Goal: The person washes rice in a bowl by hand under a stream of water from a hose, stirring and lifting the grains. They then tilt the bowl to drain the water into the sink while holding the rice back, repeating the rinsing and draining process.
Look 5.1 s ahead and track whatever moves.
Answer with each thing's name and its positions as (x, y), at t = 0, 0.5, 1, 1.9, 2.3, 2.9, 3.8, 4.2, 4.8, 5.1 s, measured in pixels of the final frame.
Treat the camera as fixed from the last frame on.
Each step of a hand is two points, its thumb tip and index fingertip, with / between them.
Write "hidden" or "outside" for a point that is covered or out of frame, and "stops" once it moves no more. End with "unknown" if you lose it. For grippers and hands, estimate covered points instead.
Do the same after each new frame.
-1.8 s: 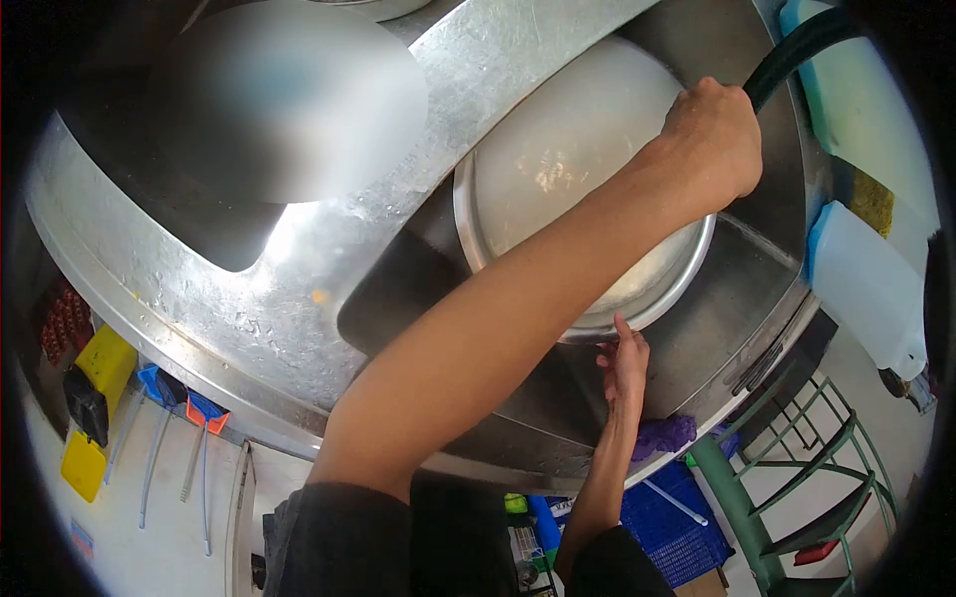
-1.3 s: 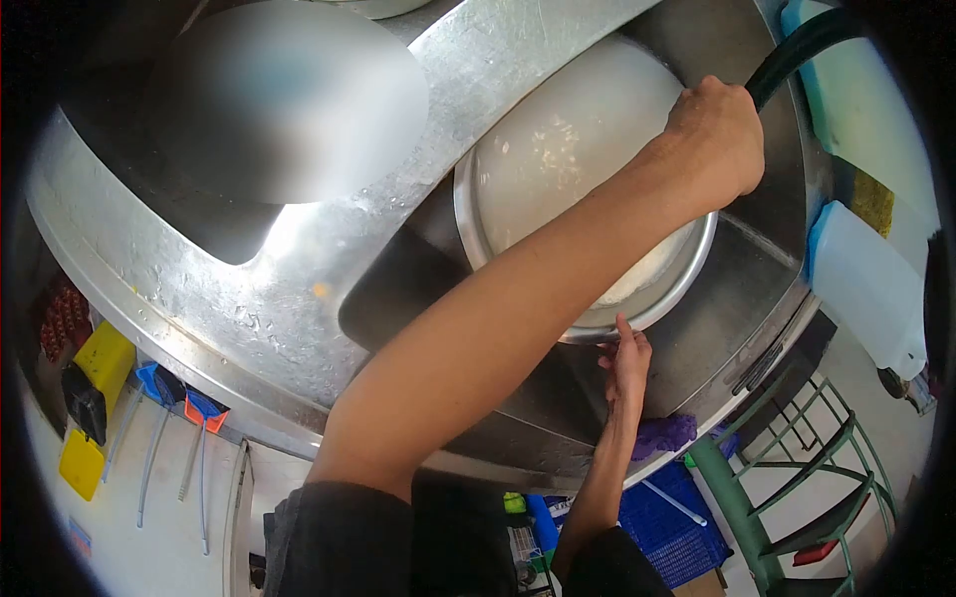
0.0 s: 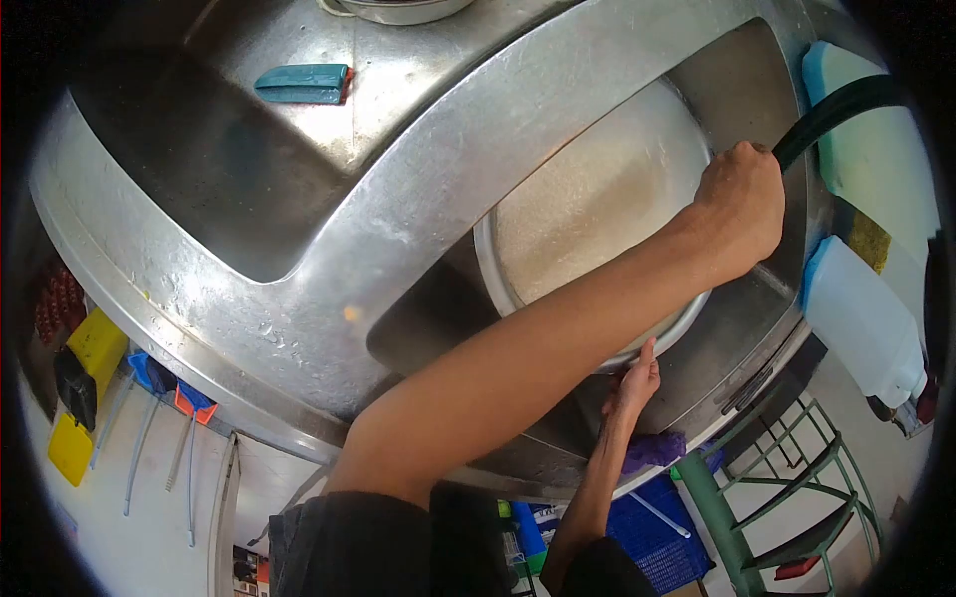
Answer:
large steel bowl: (595, 221) (596, 221) (595, 220) (592, 223) (594, 224) (594, 224) (598, 223) (606, 229) (626, 232) (638, 238)
dark green hose: (831, 109) (832, 109) (831, 110) (823, 104) (822, 104) (823, 106) (821, 105) (789, 126) (785, 144) (785, 144)
white rice: (583, 213) (584, 213) (583, 212) (580, 213) (581, 214) (583, 214) (586, 202) (613, 266) (616, 230) (636, 235)
left hand: (754, 214)/(746, 196) (756, 216)/(746, 189) (756, 216)/(748, 194) (749, 190)/(743, 166) (750, 194)/(743, 168) (751, 203)/(743, 179) (747, 196)/(741, 181) (723, 187)/(725, 161) (643, 111)/(647, 93) (665, 130)/(680, 107)

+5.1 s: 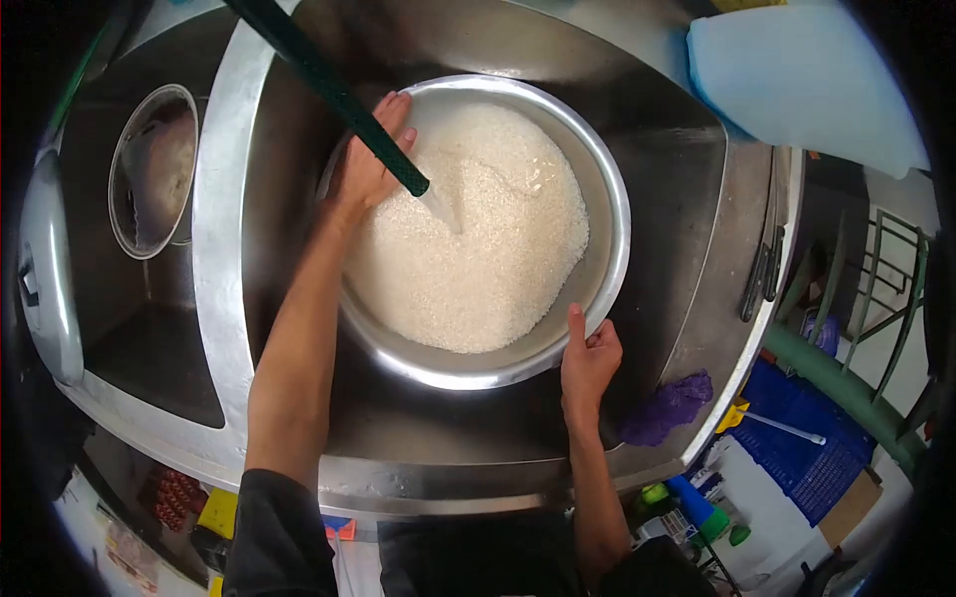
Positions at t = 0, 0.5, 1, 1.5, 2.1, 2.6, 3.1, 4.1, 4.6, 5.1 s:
white rice: (469, 231) (472, 228) (464, 235) (463, 237) (467, 229) (464, 233) (476, 232) (490, 219) (485, 209) (488, 239)
left hand: (409, 132)/(406, 99) (422, 142)/(427, 114) (425, 145)/(429, 126) (423, 149)/(426, 130) (438, 197)/(435, 173) (423, 186)/(426, 151) (452, 209)/(419, 160) (466, 212)/(450, 192) (461, 151)/(444, 154) (466, 273)/(441, 239)
right hand: (577, 309)/(577, 334) (576, 310)/(576, 331) (576, 311)/(576, 326) (573, 310)/(575, 322) (559, 310)/(563, 322) (548, 307)/(577, 310) (554, 204)/(573, 187) (529, 197)/(540, 200) (524, 157)/(511, 170) (541, 260)/(557, 252)

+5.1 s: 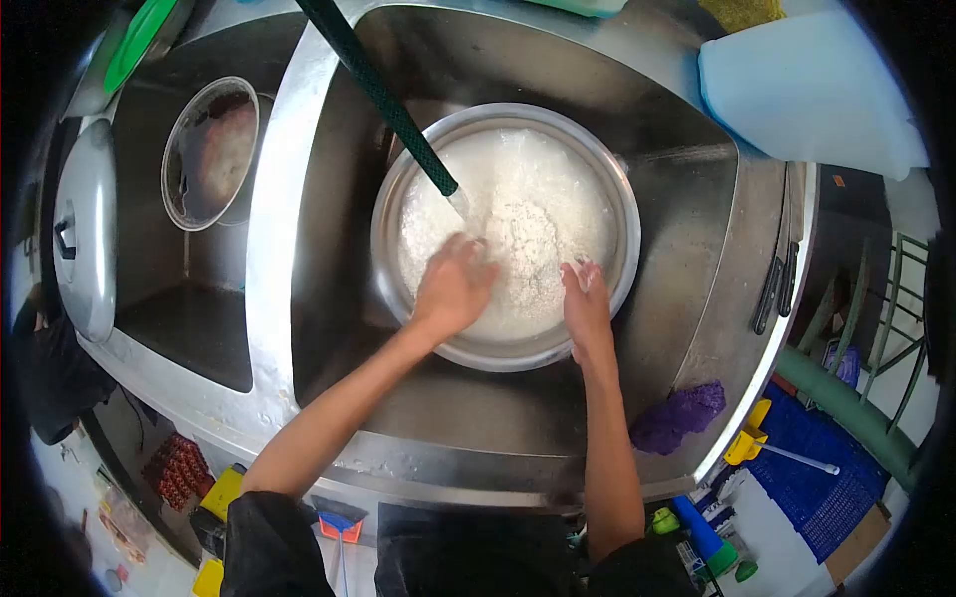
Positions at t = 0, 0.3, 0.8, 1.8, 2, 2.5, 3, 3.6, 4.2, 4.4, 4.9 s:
dark green hose: (370, 84) (370, 84) (370, 84) (370, 84) (370, 84) (370, 84) (370, 84) (435, 170) (413, 135) (425, 128) (431, 130)
white rice: (518, 242) (521, 250) (516, 243) (515, 216) (513, 219) (511, 222) (513, 220) (493, 249) (505, 232) (506, 240) (544, 241)
left hand: (497, 270)/(476, 239) (478, 229)/(419, 232) (479, 203)/(502, 215) (472, 190)/(474, 172) (456, 182)/(484, 173) (458, 163)/(459, 160) (455, 207)/(451, 182) (526, 239)/(528, 238) (506, 206)/(489, 203) (480, 167)/(470, 170) (469, 165)/(473, 176)
right hand: (565, 264)/(582, 260) (565, 259)/(551, 269) (553, 236)/(523, 233) (559, 257)/(568, 249) (555, 260)/(564, 252) (552, 272)/(550, 262) (527, 277)/(545, 271) (506, 256)/(515, 250) (506, 269)/(496, 250) (526, 241)/(539, 219) (448, 234)/(482, 186)

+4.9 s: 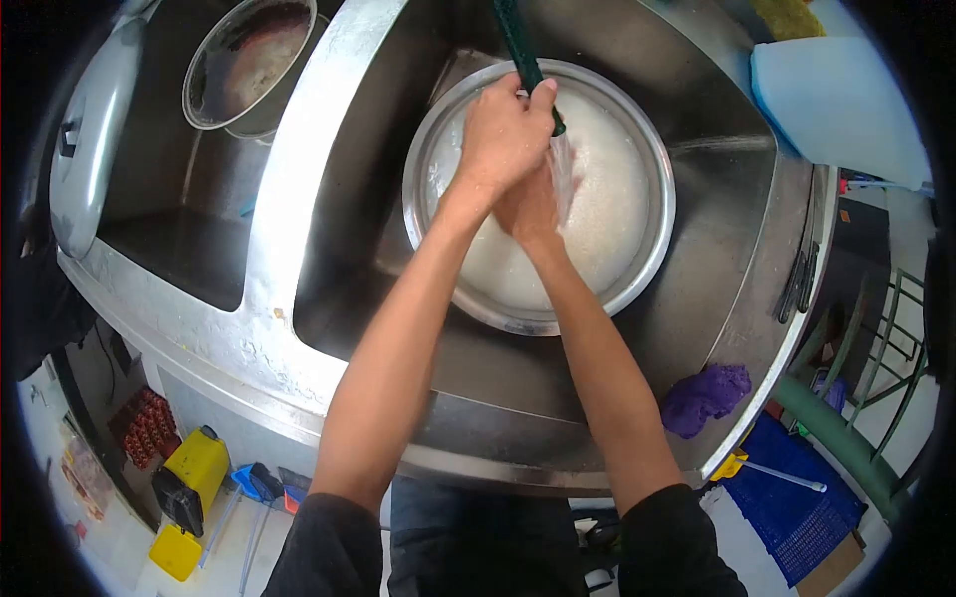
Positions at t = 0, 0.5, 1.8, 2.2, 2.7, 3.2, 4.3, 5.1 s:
dark green hose: (518, 45) (525, 52) (542, 47) (535, 14) outside stops
white rice: (575, 209) (545, 208) (535, 214) (547, 193) stops
left hand: (549, 86)/(544, 104) (559, 92)/(549, 109) (577, 96)/(564, 115) (590, 98)/(574, 125) unknown
right hand: (488, 176)/(532, 133) (539, 224)/(571, 189) (573, 150)/(560, 157) (583, 173)/(586, 168) (548, 178)/(537, 179) (523, 113)/(511, 119) (615, 294)/(597, 291) (542, 272)/(539, 240)

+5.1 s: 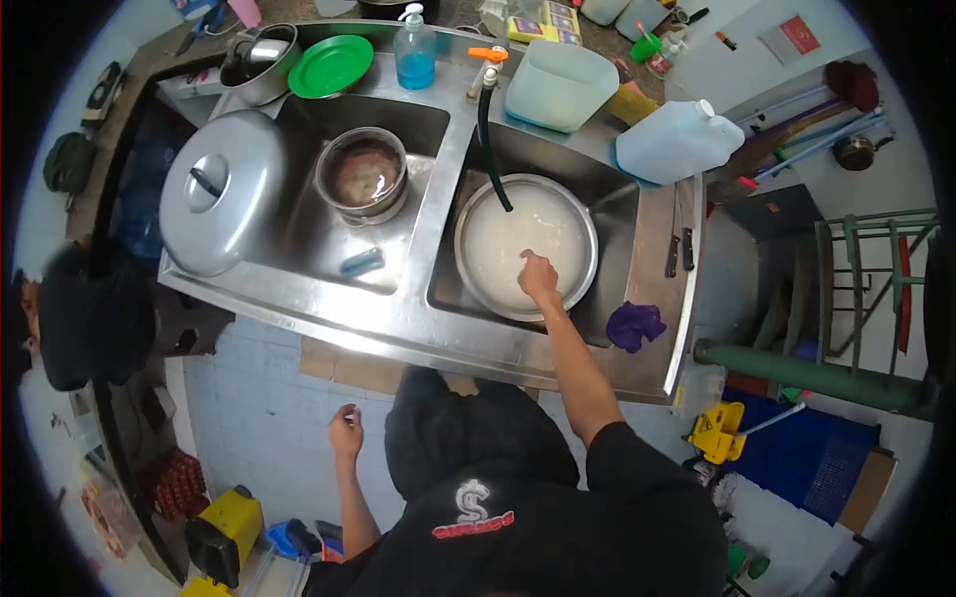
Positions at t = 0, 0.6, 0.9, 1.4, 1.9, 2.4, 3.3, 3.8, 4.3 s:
left hand: (358, 410)/(355, 408) (543, 315)/(552, 307) (561, 328)/(574, 318) (521, 275)/(529, 264) (509, 275)/(501, 264) (510, 272)/(483, 267) (508, 301)/(497, 291) (499, 305)/(491, 299) (498, 308)/(493, 301)
right hand: (529, 269)/(526, 258) (519, 238)/(519, 232) (526, 254)/(527, 251) (555, 278)/(548, 283) (553, 291)/(542, 296) (545, 293)/(534, 305) (533, 291)/(532, 290) (540, 285)/(533, 293) (539, 284)/(531, 293)

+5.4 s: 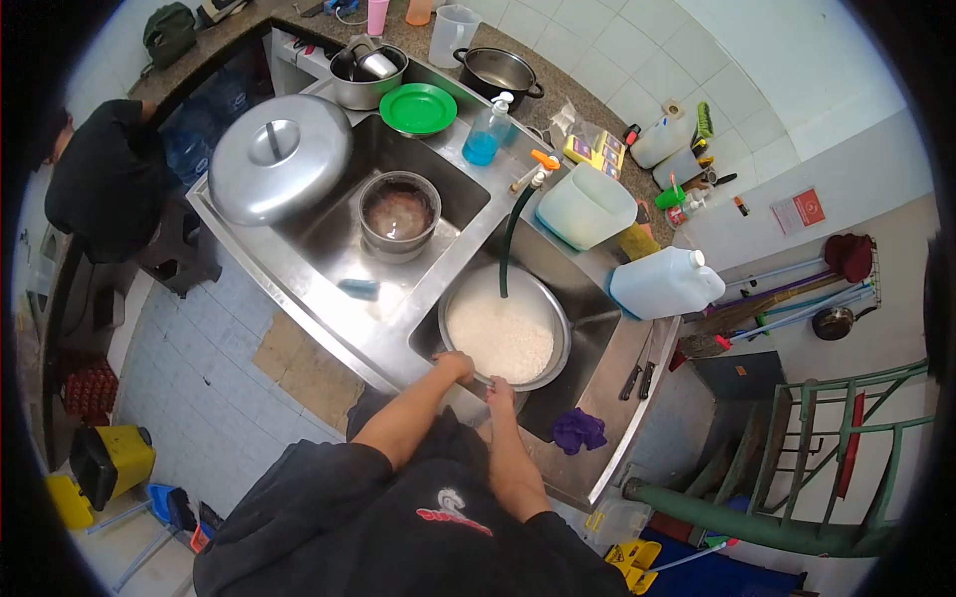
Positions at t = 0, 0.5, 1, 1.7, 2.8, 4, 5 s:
left hand: (461, 380)/(461, 373) (468, 380)/(466, 374) (474, 366)/(466, 363) (474, 342)/(455, 347) (476, 366)/(475, 365) (490, 380)/(481, 379) (468, 351)/(475, 367)
right hand: (491, 375)/(496, 378) (496, 376)/(502, 382) (499, 376)/(501, 382) (506, 372)/(506, 377) (517, 374)/(512, 380) (522, 372)/(509, 385) (524, 371)/(513, 375)

